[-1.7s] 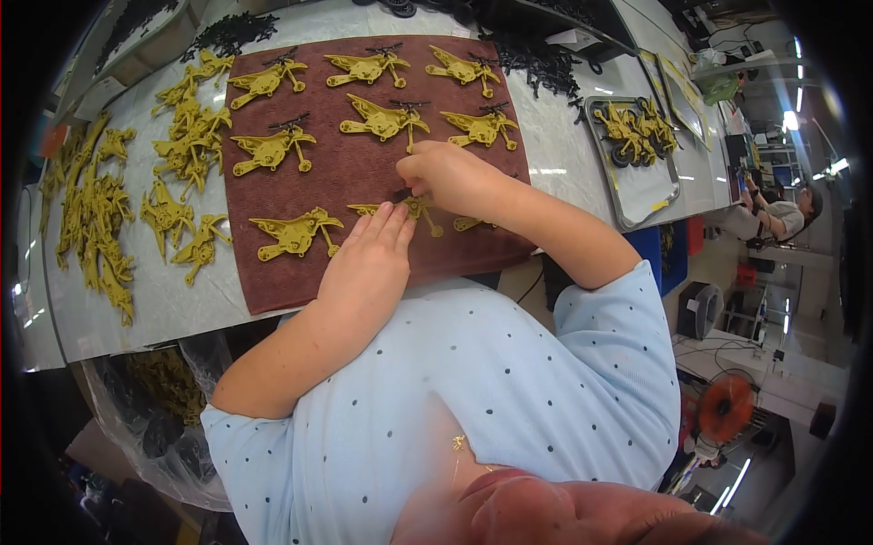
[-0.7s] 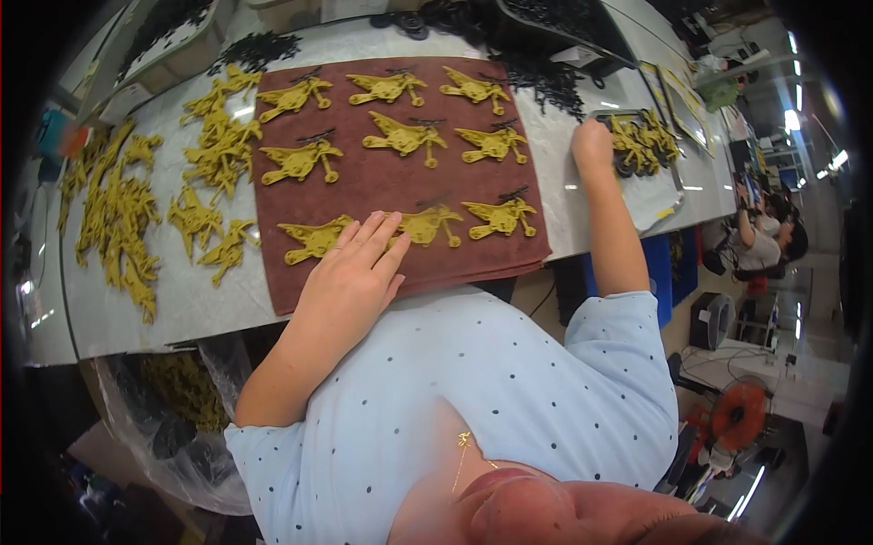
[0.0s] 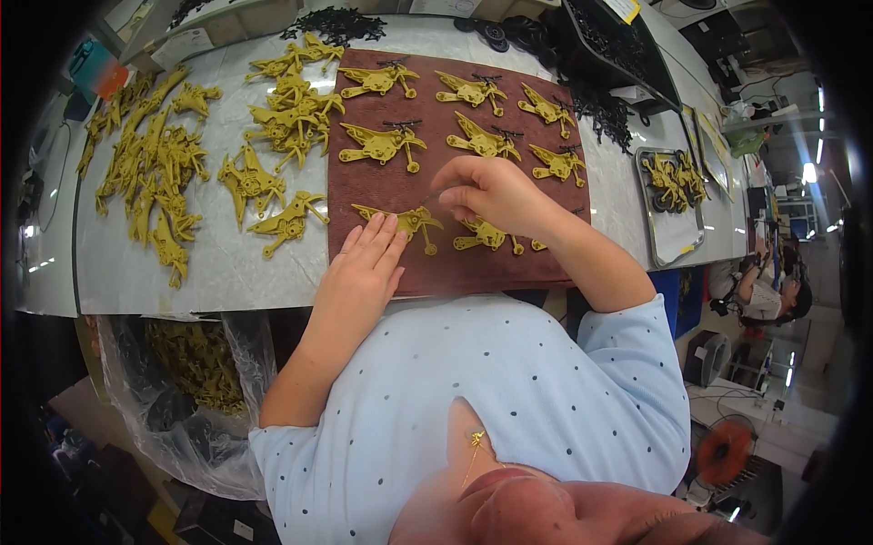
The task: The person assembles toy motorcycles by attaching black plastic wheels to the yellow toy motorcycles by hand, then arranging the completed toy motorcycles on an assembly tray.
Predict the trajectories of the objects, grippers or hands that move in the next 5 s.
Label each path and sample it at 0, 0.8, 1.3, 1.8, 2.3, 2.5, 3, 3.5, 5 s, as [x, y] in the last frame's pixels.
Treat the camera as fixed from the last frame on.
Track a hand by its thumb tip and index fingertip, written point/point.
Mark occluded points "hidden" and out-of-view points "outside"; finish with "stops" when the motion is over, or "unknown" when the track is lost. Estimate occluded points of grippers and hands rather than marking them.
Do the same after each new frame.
black toy handlebar: [435, 199] [410, 205] [410, 206] [417, 203] stops
black toy wheel: hidden hidden hidden hidden hidden hidden [493, 31] [409, 97] [401, 100]
black toy wheel: hidden hidden hidden hidden hidden hidden hidden [424, 15] [342, 93]
left hand: [396, 269]/[404, 233] [400, 268]/[404, 231] [397, 266]/[401, 232] [305, 211]/[295, 177] [322, 150]/[326, 107] [308, 147]/[305, 111] [452, 38]/[454, 35] [410, 23]/[415, 19] [337, 110]/[336, 81]
right hand: [445, 197]/[439, 195] [429, 200]/[430, 197] [428, 210]/[425, 193] [507, 149]/[504, 137] [526, 57]/[524, 54] [524, 44]/[519, 36] [504, 34]/[502, 29] [424, 89]/[425, 87] [433, 91]/[437, 86]

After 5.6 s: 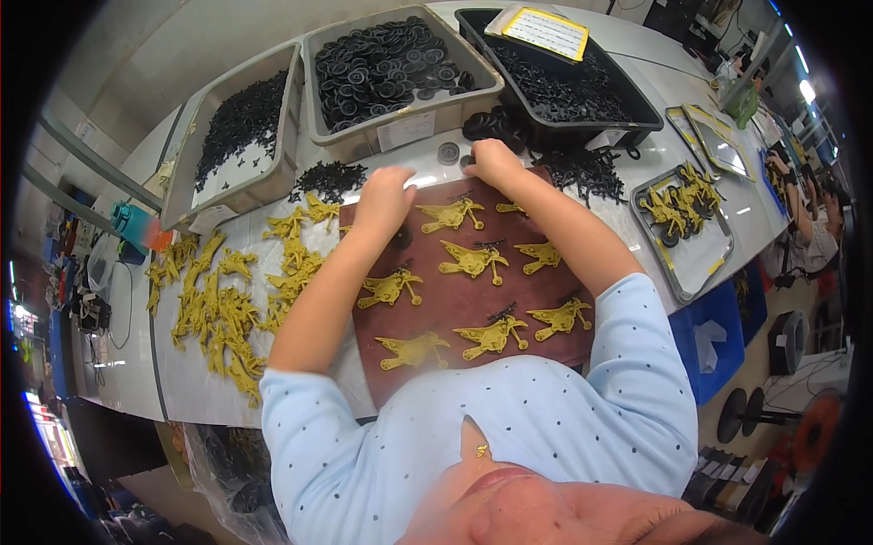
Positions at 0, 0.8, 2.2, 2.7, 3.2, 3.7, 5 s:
black toy wheel: [468, 163] [485, 218] [478, 223] stops
black toy wheel: [447, 153] [447, 153] [447, 153] [448, 149] [477, 164] hidden [502, 205]
black toy wheel: hidden hidden hidden [497, 160] [495, 158] [547, 209] [548, 213]
left hand: [412, 188]/[411, 172] [429, 234]/[424, 201] [431, 244]/[429, 219] [448, 160]/[442, 146] [480, 176]/[475, 150] [502, 218]/[504, 194] [468, 127]/[477, 113]
right hand: [469, 171]/[478, 160] [489, 229]/[478, 212] [484, 232]/[473, 214] [518, 148]/[516, 148] [492, 169]/[499, 157] [544, 221]/[543, 197] [520, 153]/[519, 150]

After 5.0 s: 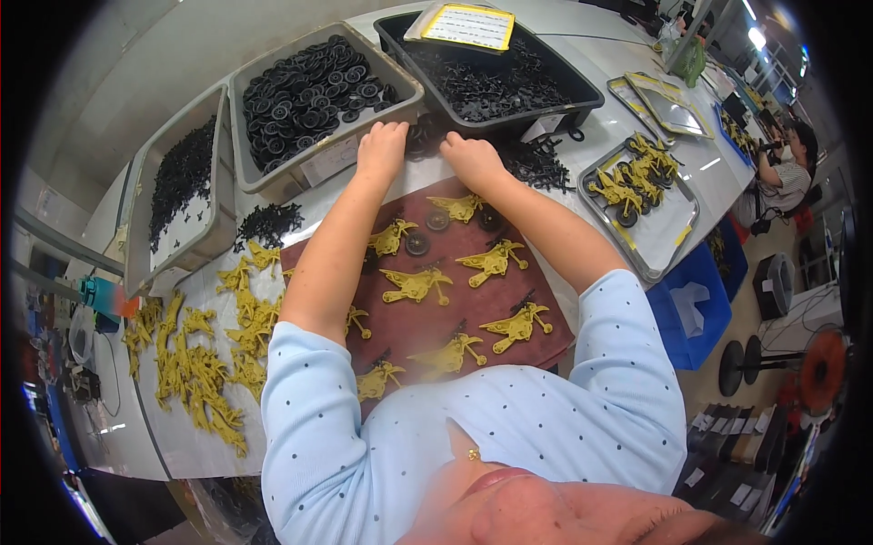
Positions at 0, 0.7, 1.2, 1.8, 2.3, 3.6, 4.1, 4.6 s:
black toy wheel: hidden hidden hidden hidden hidden [378, 152] [387, 292] [387, 295]
left hand: [396, 141]/[404, 125] [444, 202]/[448, 188] [466, 282]/[472, 265] [471, 297]/[473, 270] [465, 255]/[460, 235] [375, 149]/[371, 147] [385, 283]/[381, 275] [392, 303]/[389, 285]
right hand: [454, 157]/[453, 155] [534, 251]/[532, 247] [527, 259]/[528, 256] [528, 261]/[528, 257] [511, 219]/[514, 212] [450, 292]/[450, 286] [451, 289]/[458, 284] [453, 291]/[459, 284]

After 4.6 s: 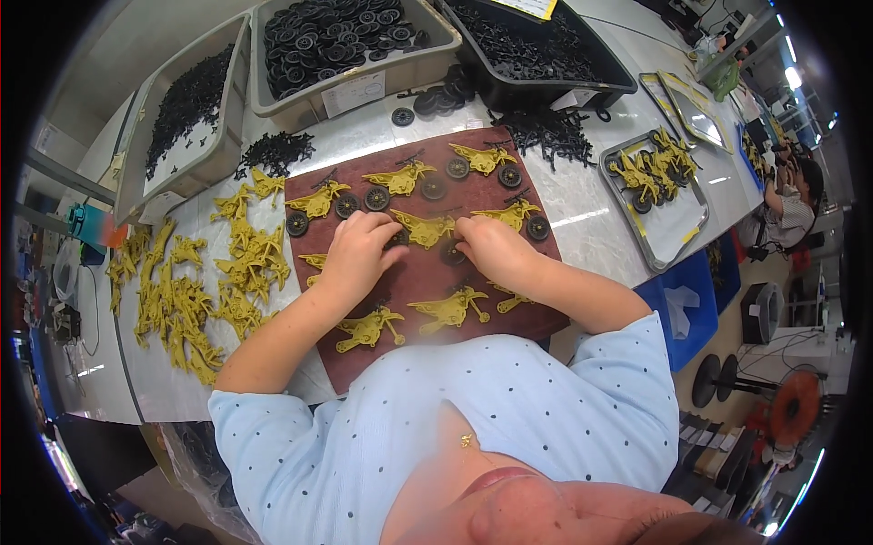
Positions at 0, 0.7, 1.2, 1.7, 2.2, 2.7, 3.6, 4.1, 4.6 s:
black toy wheel: hidden hidden [370, 240] [369, 278] stops
black toy wheel: hidden hidden [304, 232] [311, 286] stops
black toy wheel: hidden hidden hidden hidden hidden hidden [344, 228] [345, 350] [350, 345]
left hand: [397, 249]/[398, 229] [406, 128]/[401, 111] [321, 245]/[304, 216] [326, 296]/[302, 271] [330, 295]/[311, 269] [325, 241]/[304, 218] [353, 245]/[342, 211] [355, 363]/[339, 338] [361, 355]/[342, 336]
right hand: [462, 245]/[470, 238] [423, 106]/[426, 103] [378, 237]/[377, 229] [380, 267]/[379, 255] [379, 267]/[381, 253] [433, 103]/[425, 96] [417, 310]/[412, 300] [410, 330]/[410, 320] [415, 328]/[420, 320]

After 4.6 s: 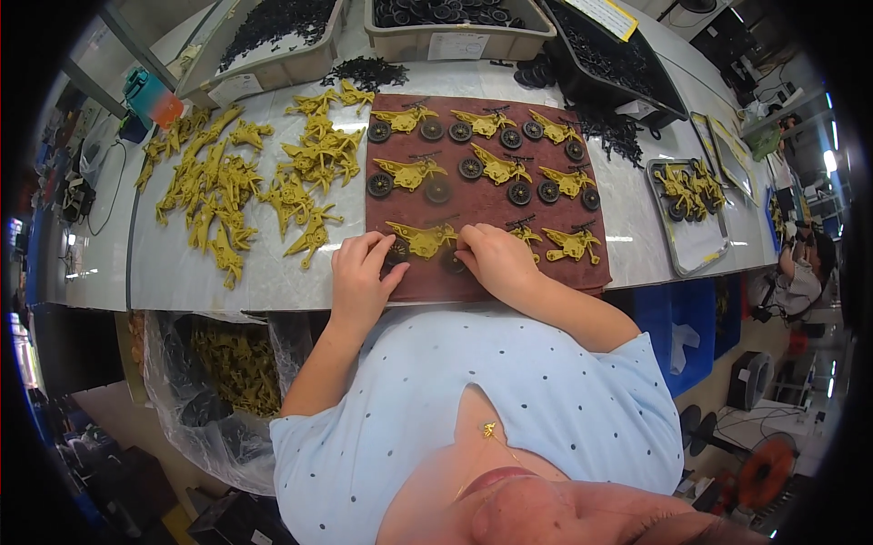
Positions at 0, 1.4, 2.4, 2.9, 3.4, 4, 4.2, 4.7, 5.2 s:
black toy wheel: [396, 252] [374, 236] [370, 240] [391, 246] stops
black toy wheel: hidden hidden hidden hidden hidden hidden hidden [594, 65] [642, 170]
left hand: [400, 268]/[391, 241] [384, 243]/[371, 221] [373, 247]/[362, 224] [362, 273]/[351, 251] [361, 262]/[358, 245] [469, 87]/[479, 78] [484, 66]/[489, 64] [556, 88]/[562, 84] [515, 89]/[524, 72]
right hand: [462, 254]/[469, 247] [636, 232]/[641, 234] [619, 230]/[620, 227] [632, 231]/[632, 232] [639, 225]/[636, 226] [544, 86]/[530, 67] [525, 80]/[517, 71] [597, 76]/[599, 59] [636, 178]/[635, 169]

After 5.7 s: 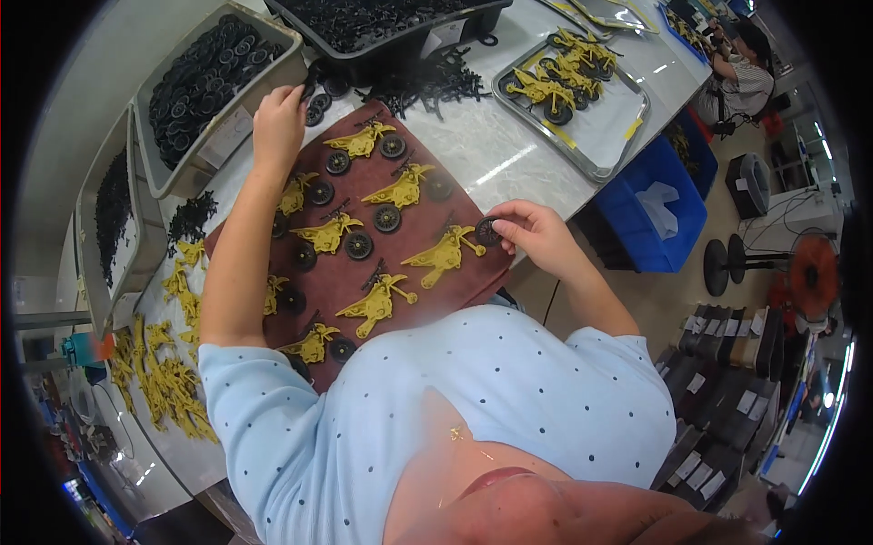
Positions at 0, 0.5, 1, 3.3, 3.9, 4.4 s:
black toy wheel: [490, 232] [483, 250] [483, 250] [475, 248] stops
black toy wheel: [307, 90] [364, 175] [438, 285] hidden hidden hidden
left hand: [304, 101]/[302, 88] [421, 307]/[433, 285] [430, 302]/[432, 276] [377, 348]/[362, 316] [359, 361]/[340, 332] [361, 345]/[350, 324]
right hand: [495, 227]/[488, 220] [487, 249]/[487, 238] [488, 248]/[490, 236] [421, 283]/[412, 272] [422, 296]/[401, 279] [419, 299]/[399, 282]

